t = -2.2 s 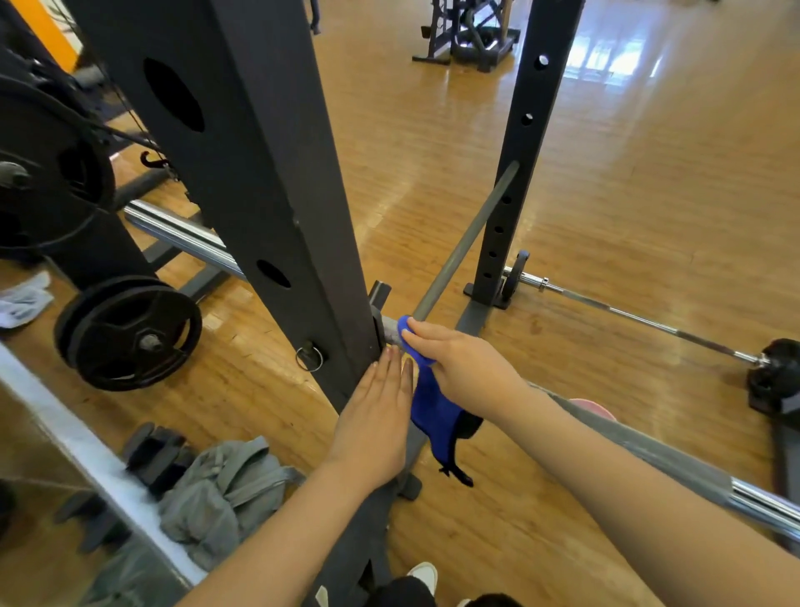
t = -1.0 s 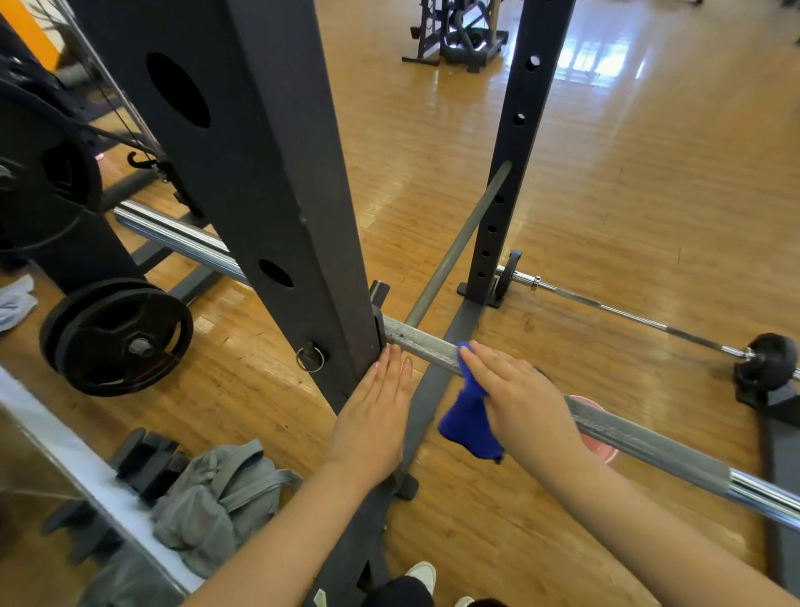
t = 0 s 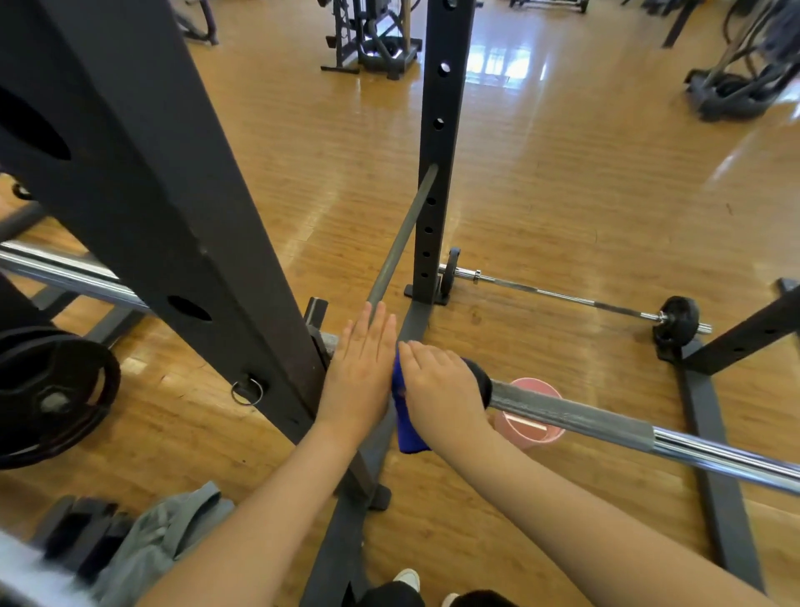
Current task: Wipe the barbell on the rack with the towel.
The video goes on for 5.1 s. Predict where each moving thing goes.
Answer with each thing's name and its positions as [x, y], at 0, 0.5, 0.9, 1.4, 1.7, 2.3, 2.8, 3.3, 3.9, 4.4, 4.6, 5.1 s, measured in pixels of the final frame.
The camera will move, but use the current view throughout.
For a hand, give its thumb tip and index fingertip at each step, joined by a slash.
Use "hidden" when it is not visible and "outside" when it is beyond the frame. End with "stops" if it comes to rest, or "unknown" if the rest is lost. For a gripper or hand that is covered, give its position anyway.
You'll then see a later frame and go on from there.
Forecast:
blue and black towel: [408, 407] [473, 389] [416, 410] [475, 403] [463, 428] [544, 413] [498, 400] [579, 426] [538, 412] [509, 406] [442, 387] [429, 380]
left hand: [375, 377]/[380, 314] [374, 365]/[394, 316] [384, 358]/[414, 328] [389, 350]/[419, 308] [412, 397]/[438, 339] [450, 401]/[473, 367] [462, 405]/[475, 368] [445, 412]/[470, 374] [461, 383]/[493, 346] [398, 363]/[415, 368] [403, 361]/[433, 305] [352, 457]/[350, 368]
right hand: [410, 394]/[408, 364] [487, 415]/[477, 370] [419, 407]/[415, 359] [480, 424]/[478, 381] [478, 427]/[468, 375] [583, 405]/[567, 381] [477, 424]/[506, 360] [582, 446]/[597, 398] [534, 437]/[540, 385] [519, 424]/[519, 376] [440, 407]/[443, 362] [431, 402]/[431, 355]

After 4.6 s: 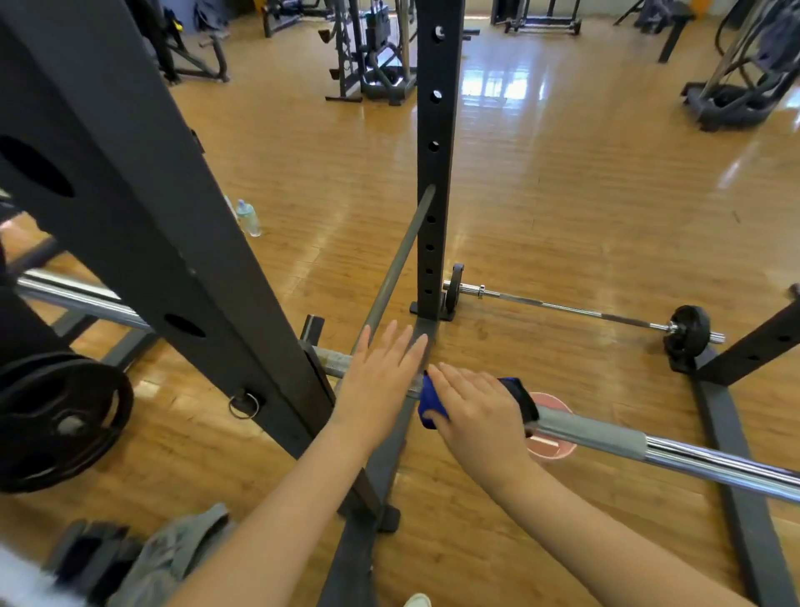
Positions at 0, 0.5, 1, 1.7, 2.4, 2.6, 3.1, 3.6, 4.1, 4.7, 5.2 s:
blue and black towel: [434, 399] [421, 392] [331, 364] [383, 380] [487, 411] [490, 412] [501, 415] [560, 432] [363, 376] [348, 369] [479, 411]
left hand: [396, 374]/[423, 318] [347, 470]/[344, 382] [329, 493]/[331, 420] [348, 435]/[358, 385] [443, 377]/[475, 337] [441, 378]/[476, 339] [482, 391]/[505, 341] [378, 425]/[390, 353] [348, 427]/[341, 370] [363, 434]/[349, 369] [378, 428]/[370, 358]
right hand: [433, 419]/[434, 374] [424, 414]/[423, 367] [335, 363]/[329, 348] [390, 407]/[384, 376] [486, 432]/[486, 386] [488, 438]/[486, 387] [500, 437]/[503, 391] [559, 452]/[564, 405] [369, 394]/[363, 359] [354, 362]/[344, 350] [490, 437]/[472, 386]

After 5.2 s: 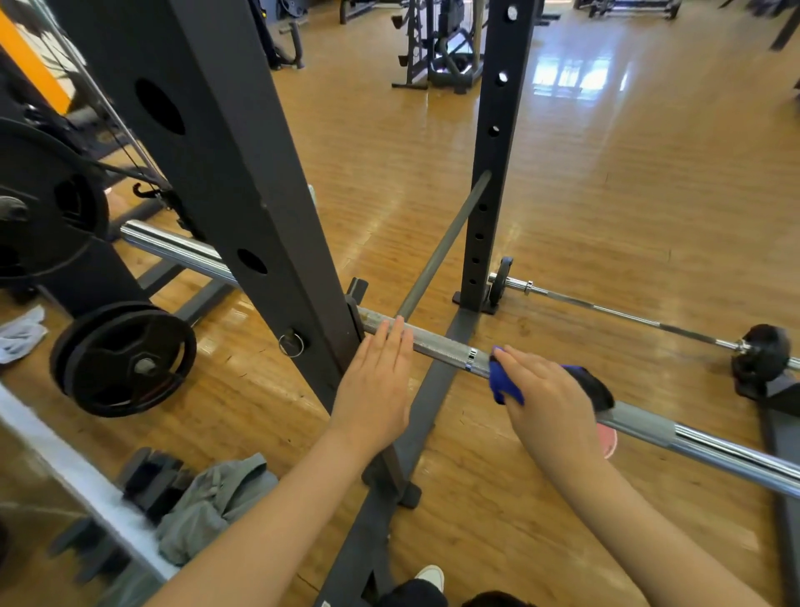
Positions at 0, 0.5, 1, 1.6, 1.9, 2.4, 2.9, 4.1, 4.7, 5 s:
blue and black towel: [505, 382] [460, 364] [454, 357] [606, 421] [589, 414] [618, 427] [488, 352] [431, 349] [366, 304] [340, 286]
left hand: [406, 383]/[406, 318] [412, 361]/[416, 299] [411, 396]/[404, 327] [477, 376]/[501, 351] [490, 365]/[511, 354] [428, 388]/[435, 320] [389, 383]/[374, 333] [390, 372]/[378, 336] [392, 367]/[372, 332] [384, 381]/[373, 327]
right hand: [513, 409]/[500, 357] [467, 400]/[458, 347] [453, 386]/[453, 346] [604, 432]/[603, 389] [577, 440]/[585, 386] [609, 443]/[615, 394] [418, 369]/[411, 341] [424, 342]/[390, 321] [375, 304]/[337, 301] [348, 280]/[316, 277]

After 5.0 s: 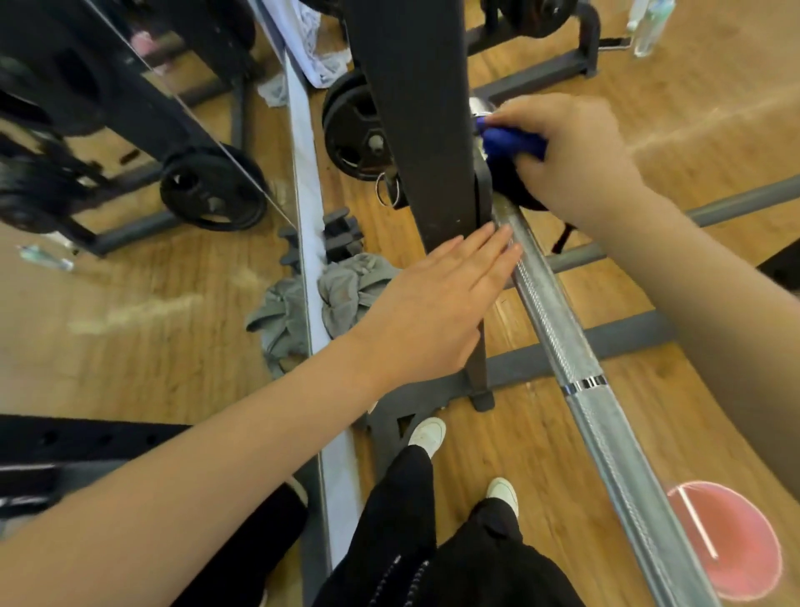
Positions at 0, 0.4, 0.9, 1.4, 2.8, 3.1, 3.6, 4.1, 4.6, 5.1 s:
blue and black towel: [510, 153] [540, 198] [551, 213] [548, 237] [517, 219] [529, 257] [559, 328] [692, 513] [700, 601] outside
left hand: [461, 310]/[503, 237] [456, 311]/[509, 236] [473, 307]/[497, 244] [472, 301]/[502, 252] [457, 308]/[479, 269] [458, 297]/[484, 268] [504, 333]/[559, 254] [536, 372]/[585, 260] [588, 490]/[680, 385] outside
right hand: [526, 150]/[487, 121] [556, 186]/[512, 170] [563, 198]/[516, 181] [553, 232]/[504, 212] [532, 215]/[489, 187] [551, 260]/[512, 245] [527, 376]/[573, 316] [576, 442]/[611, 410] [649, 600]/[758, 602] outside

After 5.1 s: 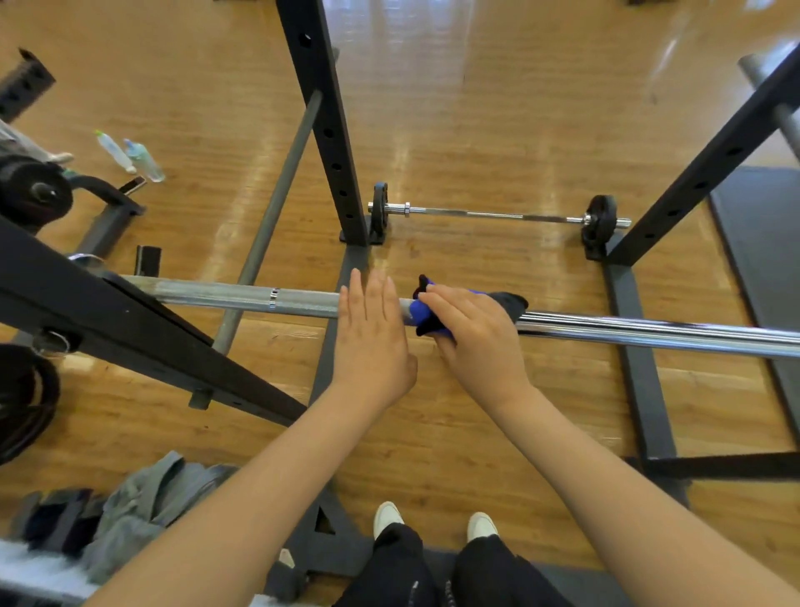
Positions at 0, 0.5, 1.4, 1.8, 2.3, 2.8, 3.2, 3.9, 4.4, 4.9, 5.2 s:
blue and black towel: [428, 312] [598, 319] [682, 331] [726, 324] outside outside outside outside outside outside outside
left hand: [406, 335]/[383, 263] [567, 336]/[565, 263] [584, 363]/[594, 297] [675, 343]/[678, 280] outside outside outside outside outside outside outside
right hand: [433, 320]/[422, 297] [593, 333]/[588, 307] [693, 331]/[674, 306] [721, 332]/[723, 308] outside outside outside outside outside outside outside

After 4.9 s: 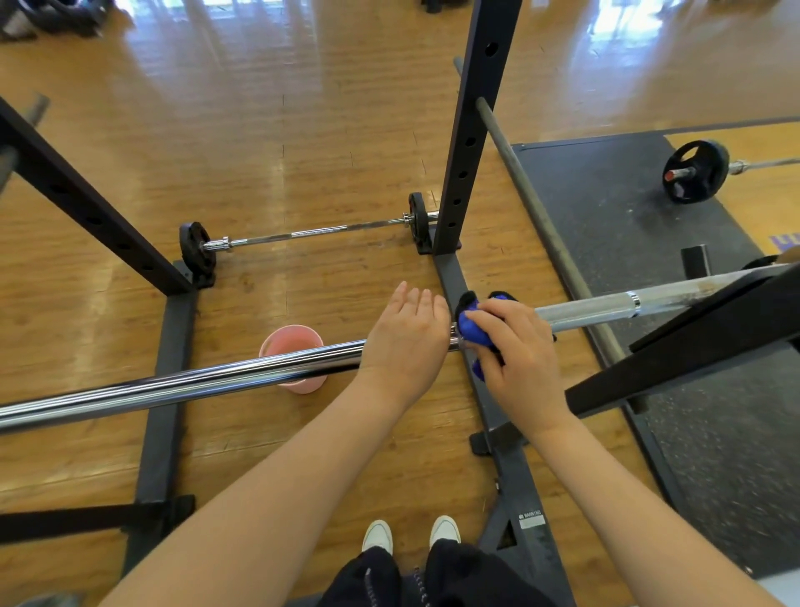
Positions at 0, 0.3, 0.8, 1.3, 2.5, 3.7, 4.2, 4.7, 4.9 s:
blue and black towel: [476, 325] [553, 321] [552, 324] [561, 325] [514, 330] [564, 313] [536, 318] [558, 329] [542, 325]
left hand: [426, 328]/[431, 289] [425, 328]/[440, 269] [459, 323]/[459, 259] [456, 330]/[468, 318] [466, 338]/[477, 324] [474, 322]/[499, 267] [485, 319]/[501, 268] [468, 334]/[502, 273] [470, 338]/[499, 289]
right hand: [475, 334]/[471, 311] [556, 333]/[555, 309] [554, 336]/[551, 311] [559, 334]/[555, 308] [517, 328]/[508, 309] [564, 307]/[560, 286] [521, 331]/[522, 300] [565, 314]/[560, 287] [530, 324]/[545, 284]

